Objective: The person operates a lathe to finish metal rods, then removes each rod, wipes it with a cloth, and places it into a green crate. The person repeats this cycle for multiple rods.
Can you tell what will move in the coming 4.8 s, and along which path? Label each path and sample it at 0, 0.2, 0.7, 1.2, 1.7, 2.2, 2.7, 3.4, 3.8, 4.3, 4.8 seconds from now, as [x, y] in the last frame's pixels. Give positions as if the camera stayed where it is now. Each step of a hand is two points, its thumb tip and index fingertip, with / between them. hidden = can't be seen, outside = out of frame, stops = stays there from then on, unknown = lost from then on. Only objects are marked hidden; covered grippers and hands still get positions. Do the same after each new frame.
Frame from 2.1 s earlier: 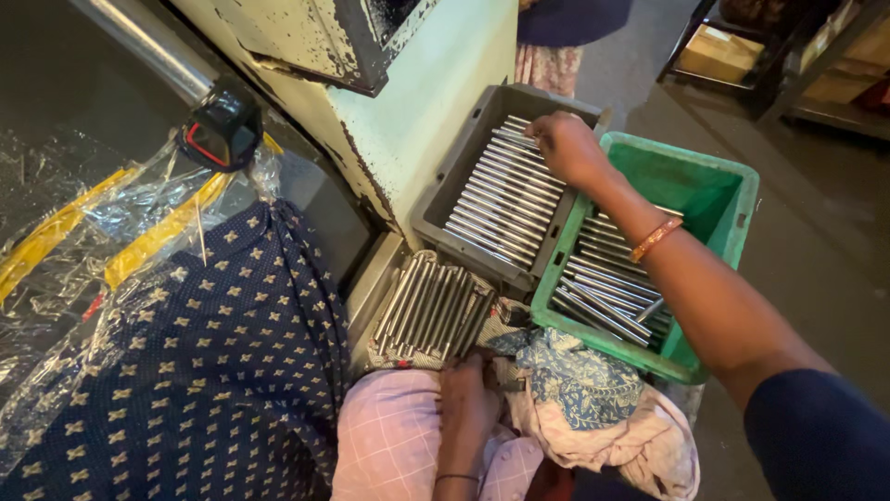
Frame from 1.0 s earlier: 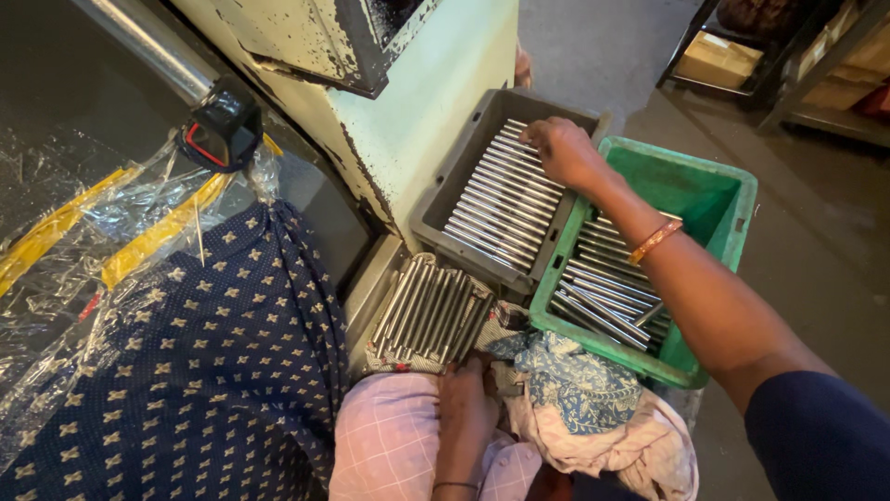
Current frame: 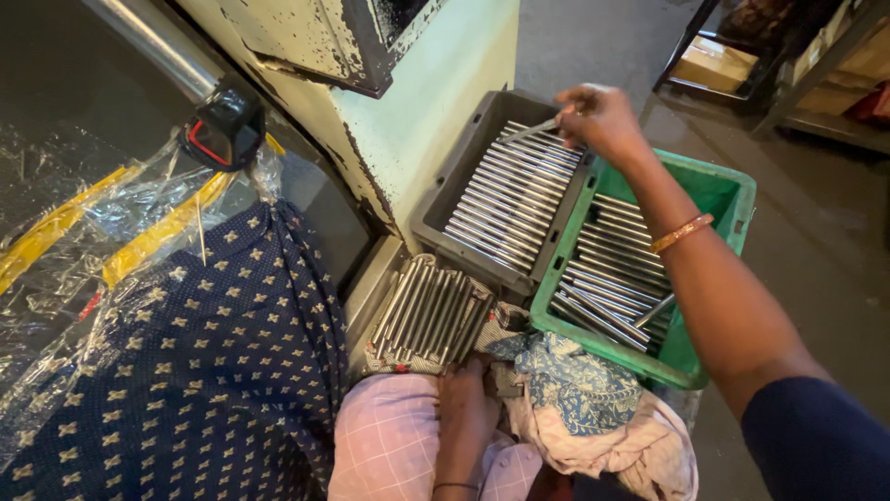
shiny steel rod: [537, 128] [554, 116] [548, 116] [533, 127] [524, 124] [526, 123] [524, 123] [513, 126] [558, 102] [529, 129] [531, 123]
left hand: [482, 383]/[489, 359] [487, 375]/[490, 357] [486, 375]/[489, 357] [485, 378]/[485, 359] [476, 385]/[482, 356] [479, 385]/[482, 357] [483, 383]/[486, 355] [488, 367]/[488, 354] stops
right hand: [563, 119]/[559, 102] [570, 86]/[570, 75] [540, 121]/[538, 120] [548, 129]/[542, 118] [562, 130]/[544, 123] [567, 133]/[547, 121] [560, 133]/[539, 112] [520, 110]/[507, 105] [573, 67]/[568, 53] [562, 127]/[566, 117] [575, 116]/[576, 116]

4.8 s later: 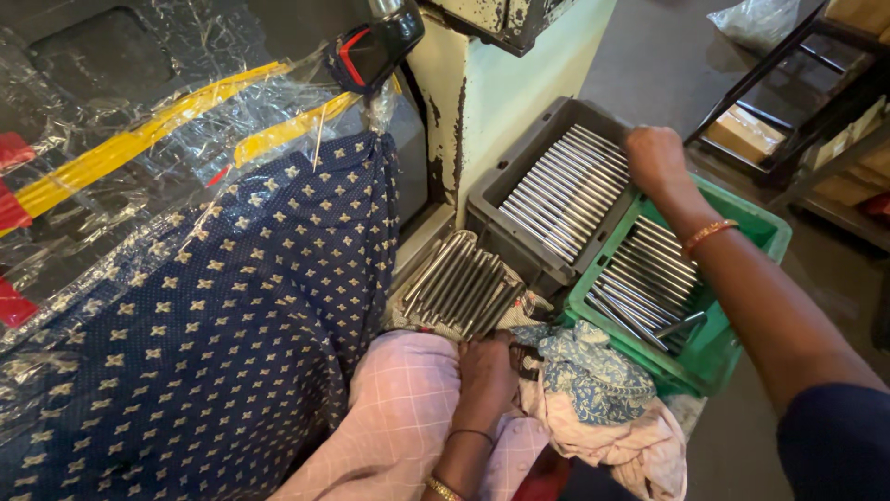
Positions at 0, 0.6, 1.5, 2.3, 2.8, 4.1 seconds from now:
dark metal rod: hidden hidden [494, 302] [509, 304] [399, 481] [422, 465]
left hand: [513, 352]/[512, 341] [516, 339]/[511, 336] [324, 437]/[338, 430] [330, 453]/[349, 442] [358, 456]/[388, 404] [372, 467]/[414, 445]
right hand: [637, 146]/[637, 147] [612, 169]/[602, 157] [520, 315]/[501, 299] [515, 316]/[510, 299] [406, 498]/[393, 475] outside/[383, 480]

